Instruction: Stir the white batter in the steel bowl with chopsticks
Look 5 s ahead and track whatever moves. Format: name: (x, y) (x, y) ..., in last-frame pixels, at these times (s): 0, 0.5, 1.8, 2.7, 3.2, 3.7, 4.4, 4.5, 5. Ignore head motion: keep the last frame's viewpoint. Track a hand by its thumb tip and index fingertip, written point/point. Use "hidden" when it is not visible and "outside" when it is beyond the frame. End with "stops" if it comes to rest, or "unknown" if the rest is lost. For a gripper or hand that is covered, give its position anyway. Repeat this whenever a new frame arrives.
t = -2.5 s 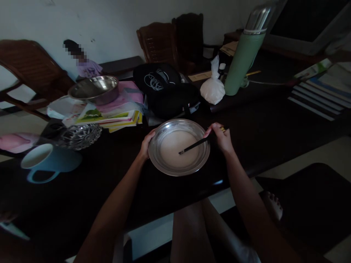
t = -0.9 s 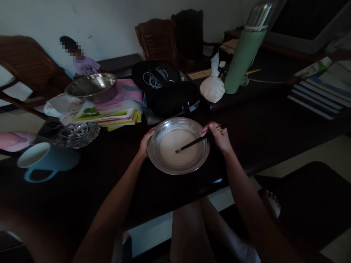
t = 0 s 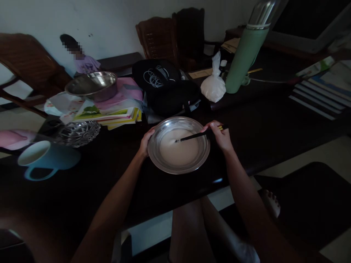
right hand: (212, 122)/(206, 130) (217, 119)/(209, 128) (213, 122)/(206, 131) (212, 121)/(206, 130) (217, 119)/(210, 128) (218, 119)/(210, 128) (219, 118)/(211, 127) (215, 120)/(207, 129) (213, 121)/(206, 128)

